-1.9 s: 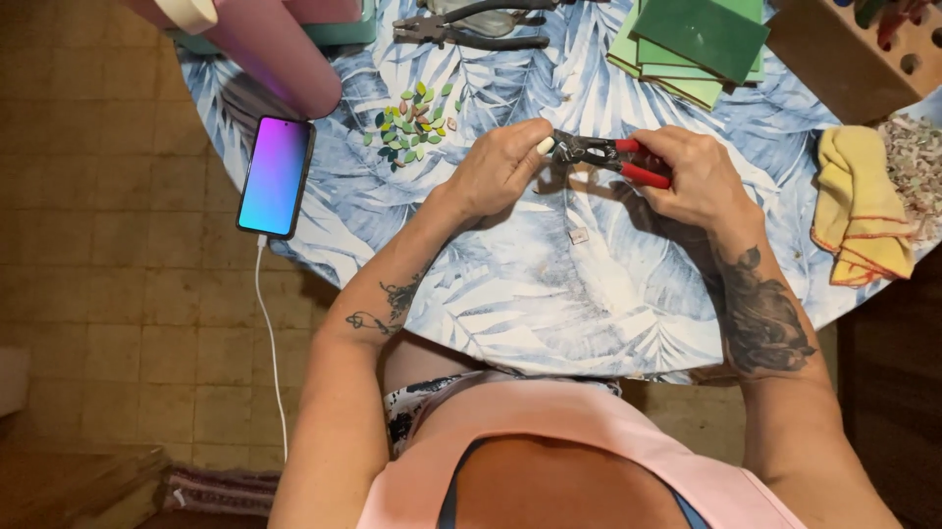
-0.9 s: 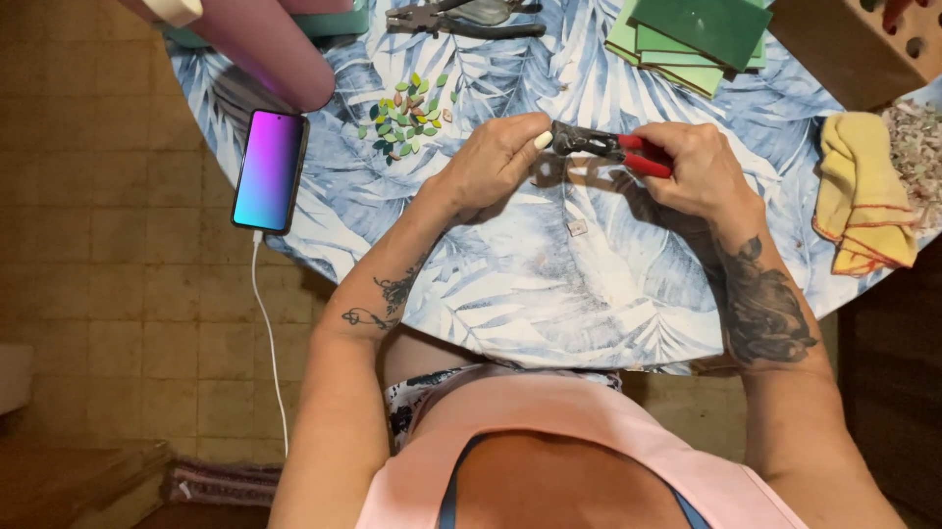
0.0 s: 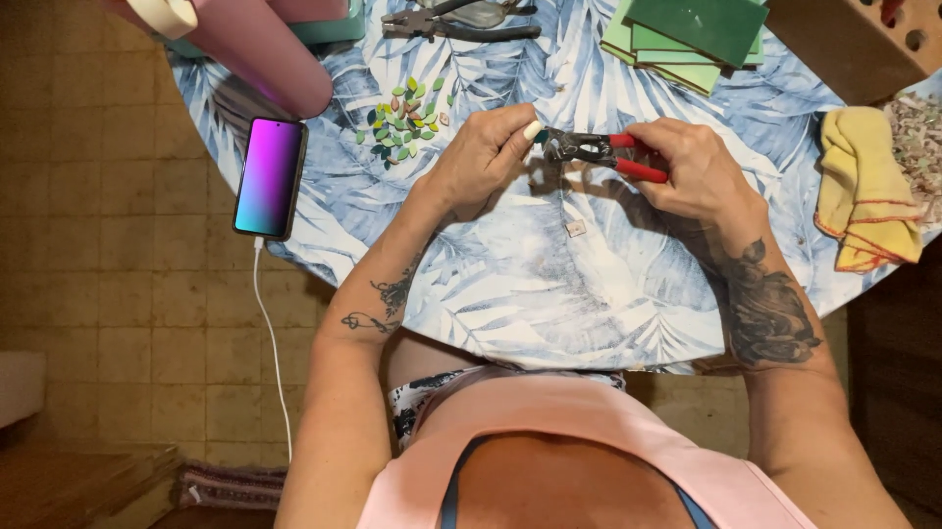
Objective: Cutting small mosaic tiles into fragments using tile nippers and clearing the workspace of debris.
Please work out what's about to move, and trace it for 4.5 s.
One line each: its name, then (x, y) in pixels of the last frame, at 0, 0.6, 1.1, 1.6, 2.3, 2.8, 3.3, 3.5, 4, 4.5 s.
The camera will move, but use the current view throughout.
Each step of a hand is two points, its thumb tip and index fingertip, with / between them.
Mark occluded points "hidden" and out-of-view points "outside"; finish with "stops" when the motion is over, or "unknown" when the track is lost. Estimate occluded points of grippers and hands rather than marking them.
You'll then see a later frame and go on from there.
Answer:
small dark green tile piece: (540, 137) (535, 173) (542, 134) stops
left hand: (533, 124)/(526, 148) (533, 162)/(526, 174) (534, 126)/(542, 147) (537, 127)/(536, 147) (535, 129)/(533, 151) (535, 124)/(530, 150) (530, 124)/(528, 151) (531, 122)/(529, 151) (534, 122)/(529, 150) (534, 130)/(530, 154)
right hand: (629, 178)/(627, 138) (631, 198)/(615, 145) (629, 185)/(618, 141) (633, 183)/(622, 134) (628, 172)/(624, 142) (626, 182)/(621, 133) (621, 176)/(619, 152) (618, 174)/(617, 143) (624, 181)/(618, 131) (625, 184)/(615, 140)

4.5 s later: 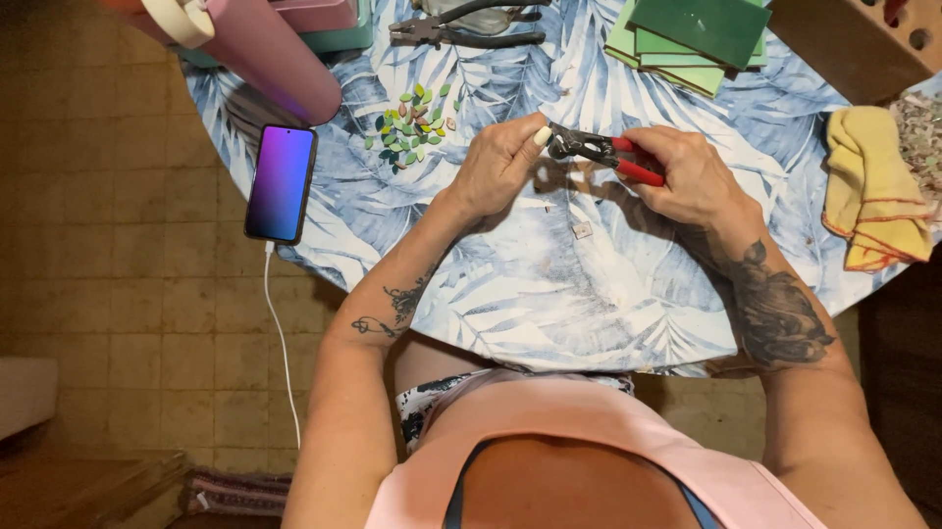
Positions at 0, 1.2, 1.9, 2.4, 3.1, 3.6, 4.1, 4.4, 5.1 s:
small dark green tile piece: (551, 141) (544, 154) (544, 160) (550, 142) (552, 142) (556, 143) (553, 142) hidden hidden
left hand: (540, 134)/(536, 157) (533, 149)/(553, 148) (534, 152)/(551, 154) (537, 134)/(539, 151) (545, 135)/(545, 148) (545, 134)/(546, 152) (540, 136)/(541, 152) (543, 145)/(541, 158) (543, 136)/(542, 151)

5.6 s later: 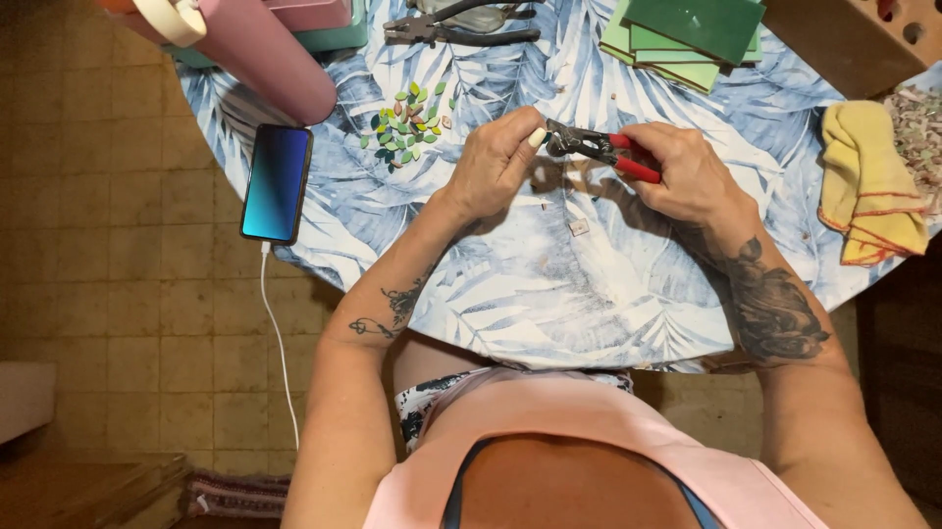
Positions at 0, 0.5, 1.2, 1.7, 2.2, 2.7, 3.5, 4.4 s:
red-handled tile nippers: (601, 147) (596, 145) (599, 146) (598, 144) (629, 116) (603, 140) (596, 144) (591, 149)
small dark green tile piece: hidden hidden hidden hidden (555, 142) (548, 145) (542, 138) (528, 137)
left hand: (535, 129)/(536, 146) (529, 128)/(533, 141) (530, 128)/(534, 140) (531, 129)/(535, 143) (546, 147)/(543, 163) (533, 140)/(533, 157) (532, 132)/(532, 147) (518, 126)/(519, 132)
right hand: (625, 178)/(618, 140) (619, 176)/(613, 138) (624, 178)/(614, 144) (622, 174)/(614, 144) (612, 161)/(594, 131) (595, 189)/(571, 147) (592, 184)/(576, 146) (615, 174)/(602, 136)

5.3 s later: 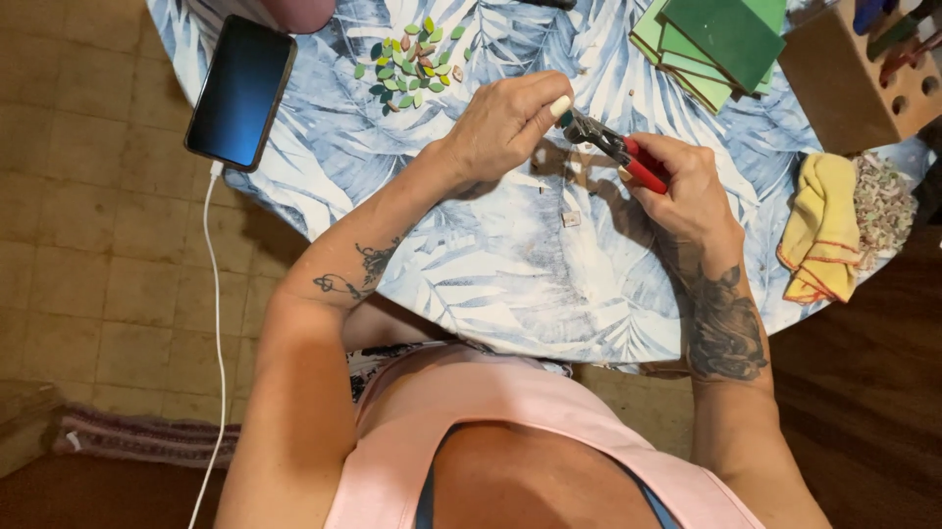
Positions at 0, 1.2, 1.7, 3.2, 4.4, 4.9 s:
left hand: (561, 103)/(557, 113) (564, 102)/(551, 120) (566, 103)/(554, 118) (547, 114)/(550, 116) (552, 119)/(539, 124) (556, 120)/(540, 128)

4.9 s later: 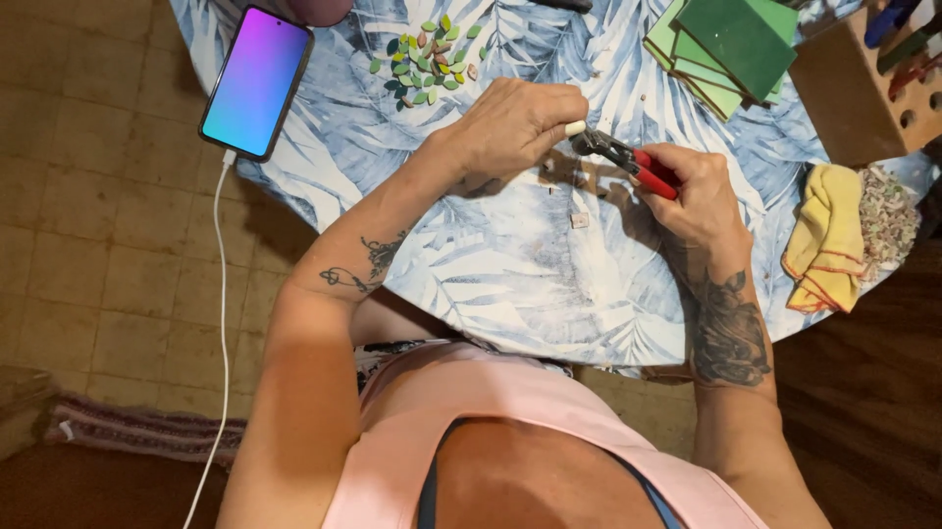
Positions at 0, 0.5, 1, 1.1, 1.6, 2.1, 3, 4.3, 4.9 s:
red-handled tile nippers: (626, 159) (693, 132) (715, 127) (731, 124) (743, 115) (733, 112) (672, 128) (646, 137) (634, 150)
small dark green tile piece: hidden (622, 145) hidden hidden hidden (615, 133) (643, 153) hidden (602, 116)
left hand: (572, 122)/(556, 129) (614, 139)/(614, 166) (597, 129)/(608, 125) (598, 146)/(613, 136) (634, 153)/(638, 149) (610, 124)/(621, 123) (621, 176)/(641, 145) (602, 98)/(583, 123) (598, 102)/(584, 120)
right hand: (646, 185)/(633, 156) (634, 173)/(651, 142) (669, 156)/(679, 130) (679, 150)/(688, 126) (691, 143)/(698, 123) (682, 141)/(689, 121) (644, 161)/(679, 130) (651, 172)/(655, 147) (644, 180)/(648, 143)

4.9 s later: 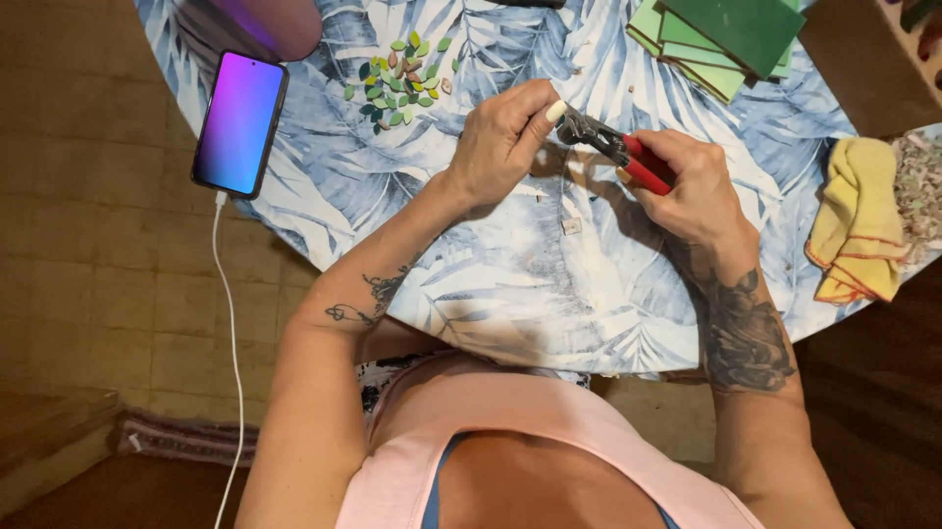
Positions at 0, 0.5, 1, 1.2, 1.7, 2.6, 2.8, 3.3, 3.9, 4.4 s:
left hand: (553, 108)/(545, 126) (552, 110)/(538, 128) (551, 114)/(541, 128) (547, 112)/(533, 133) (549, 116)/(539, 130) (548, 123)/(536, 138) (544, 121)/(533, 137) (535, 128)/(532, 132) (547, 126)/(533, 139) (538, 124)/(529, 139)
right hand: (628, 177)/(628, 138) (624, 180)/(622, 137) (624, 181)/(623, 139) (626, 183)/(620, 143) (628, 184)/(622, 140) (634, 185)/(621, 148) (640, 182)/(624, 161) (625, 185)/(619, 142) (628, 191)/(619, 146) (634, 183)/(620, 158)

